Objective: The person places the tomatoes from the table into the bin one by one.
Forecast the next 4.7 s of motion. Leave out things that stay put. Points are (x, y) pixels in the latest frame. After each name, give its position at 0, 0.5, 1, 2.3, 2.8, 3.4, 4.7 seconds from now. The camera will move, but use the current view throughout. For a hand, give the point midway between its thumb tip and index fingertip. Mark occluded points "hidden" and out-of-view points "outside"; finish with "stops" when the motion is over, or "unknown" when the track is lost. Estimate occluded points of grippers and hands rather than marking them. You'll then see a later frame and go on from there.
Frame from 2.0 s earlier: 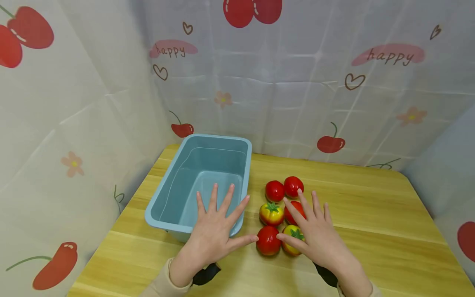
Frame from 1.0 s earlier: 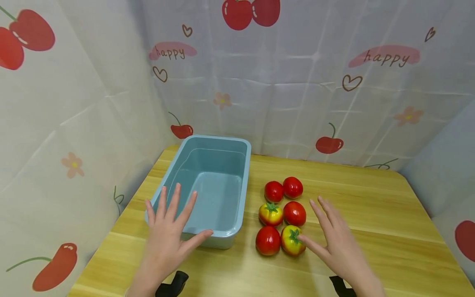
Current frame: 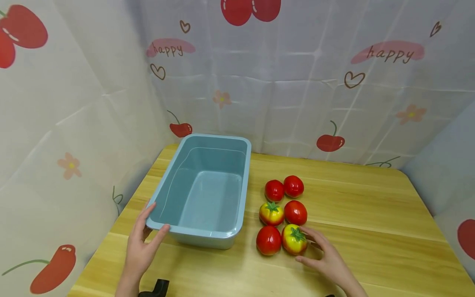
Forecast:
red and yellow tomato: (294, 239) (293, 240) (294, 235) (237, 199) (222, 209) (203, 225) (203, 225)
right hand: (299, 242) (297, 239) (298, 235) (242, 199) (226, 208) (245, 202) (300, 201)

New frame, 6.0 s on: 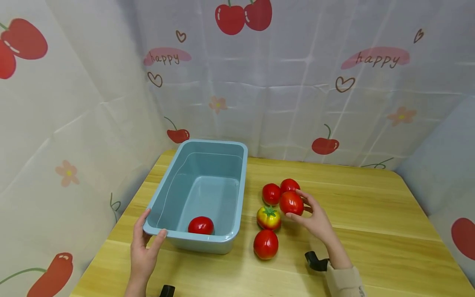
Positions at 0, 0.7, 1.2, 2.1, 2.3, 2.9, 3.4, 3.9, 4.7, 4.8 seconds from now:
red and yellow tomato: (292, 204) (273, 184) (237, 193) (216, 214) (215, 216) (220, 229) stops
right hand: (293, 202) (276, 183) (239, 192) (216, 216) (214, 218) (220, 216) (245, 207) (270, 206) (277, 213) (276, 214)

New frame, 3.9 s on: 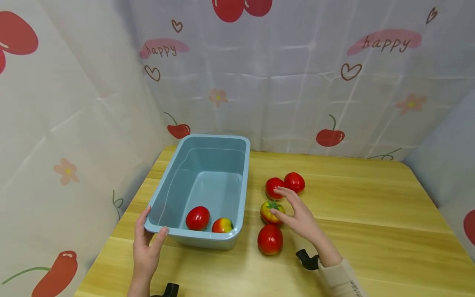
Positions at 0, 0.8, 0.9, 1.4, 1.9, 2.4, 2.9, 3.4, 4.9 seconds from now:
red and yellow tomato: (272, 213) (272, 213) (273, 210) (272, 210) (274, 208) (274, 193) (265, 187) (243, 189) (201, 225)
right hand: (274, 201) (281, 208) (280, 210) (278, 212) (278, 208) (280, 193) (272, 187) (251, 189) (256, 210)

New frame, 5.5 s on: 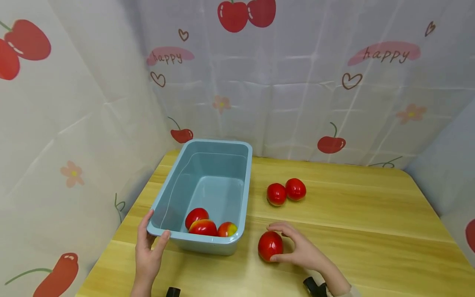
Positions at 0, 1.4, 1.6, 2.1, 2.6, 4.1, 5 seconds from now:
red and yellow tomato: (270, 246) (273, 221) (271, 217) (269, 203) (251, 194) (205, 180) (205, 180)
right hand: (271, 243) (275, 221) (274, 215) (273, 203) (257, 194) (248, 196) (270, 190)

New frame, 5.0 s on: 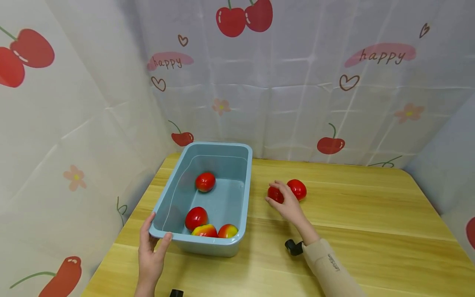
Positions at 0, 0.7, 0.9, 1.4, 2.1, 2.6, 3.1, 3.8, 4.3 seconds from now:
red and yellow tomato: (275, 194) (277, 194) (276, 195) (275, 185) (254, 188) (232, 206) (215, 229) stops
right hand: (270, 191) (275, 193) (275, 194) (274, 185) (255, 192) (237, 206) (246, 202) (294, 185) (301, 185)

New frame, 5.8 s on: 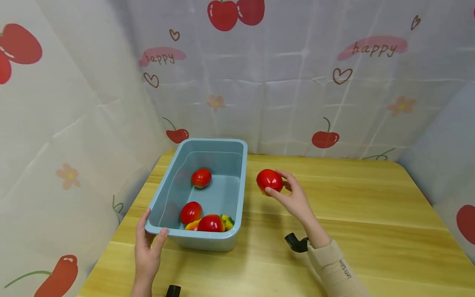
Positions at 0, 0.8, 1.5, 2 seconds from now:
red tomato: (269, 181) (249, 185) (234, 192) (225, 198)
right hand: (273, 180) (253, 182) (240, 190) (230, 198)

